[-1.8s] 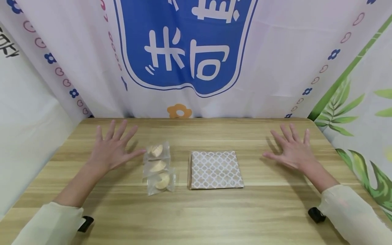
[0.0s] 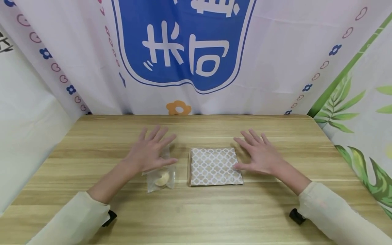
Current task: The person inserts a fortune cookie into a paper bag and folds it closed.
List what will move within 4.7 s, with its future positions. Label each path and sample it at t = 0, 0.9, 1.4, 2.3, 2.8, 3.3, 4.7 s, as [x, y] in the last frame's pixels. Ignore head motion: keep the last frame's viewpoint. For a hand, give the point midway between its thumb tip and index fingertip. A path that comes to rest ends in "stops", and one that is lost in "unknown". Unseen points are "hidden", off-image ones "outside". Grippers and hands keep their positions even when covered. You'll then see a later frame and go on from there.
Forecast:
left hand: [171, 147] [186, 158] [186, 161] stops
right hand: [229, 151] [215, 160] [209, 164] stops

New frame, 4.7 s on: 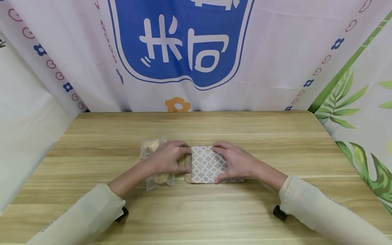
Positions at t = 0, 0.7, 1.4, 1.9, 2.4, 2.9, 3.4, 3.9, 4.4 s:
left hand: [186, 162] [187, 161] [187, 161] [190, 159] [189, 161] [189, 161] [190, 161] stops

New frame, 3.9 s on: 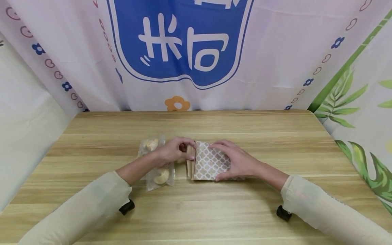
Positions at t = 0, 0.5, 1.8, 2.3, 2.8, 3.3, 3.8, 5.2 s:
right hand: [206, 163] [206, 162] [207, 162] [207, 159] [207, 159] [213, 160] [214, 159] unknown

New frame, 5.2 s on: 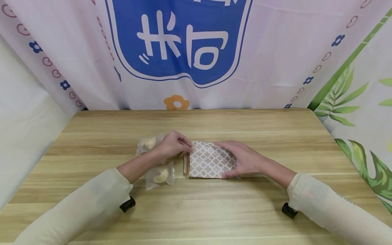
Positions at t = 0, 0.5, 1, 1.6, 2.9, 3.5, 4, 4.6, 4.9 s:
left hand: [187, 149] [187, 147] [188, 148] [189, 147] [186, 142] [187, 143] [186, 143] [180, 137] [177, 136]

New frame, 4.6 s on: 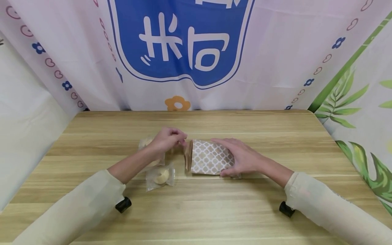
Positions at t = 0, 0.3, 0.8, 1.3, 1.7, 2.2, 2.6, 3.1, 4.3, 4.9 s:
wrapped fortune cookie: [149, 143] [149, 143] [149, 143] [149, 143] [152, 144] [147, 145] [145, 146] [146, 146] [154, 143] [160, 144]
left hand: [181, 137] [178, 137] [166, 137] [154, 139] [150, 142] [146, 142] [144, 145] [142, 146] [149, 143] [154, 143]

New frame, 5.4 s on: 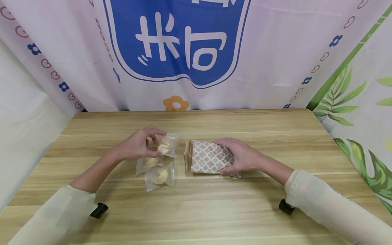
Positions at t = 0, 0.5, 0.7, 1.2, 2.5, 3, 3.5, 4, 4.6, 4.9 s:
wrapped fortune cookie: [165, 146] [170, 147] [171, 148] [173, 149] [175, 151] [177, 154] [177, 156] [177, 156] [180, 154] [180, 155]
left hand: [159, 145] [164, 146] [166, 147] [168, 148] [169, 150] [171, 154] [171, 155] [170, 155] [173, 153] [174, 154]

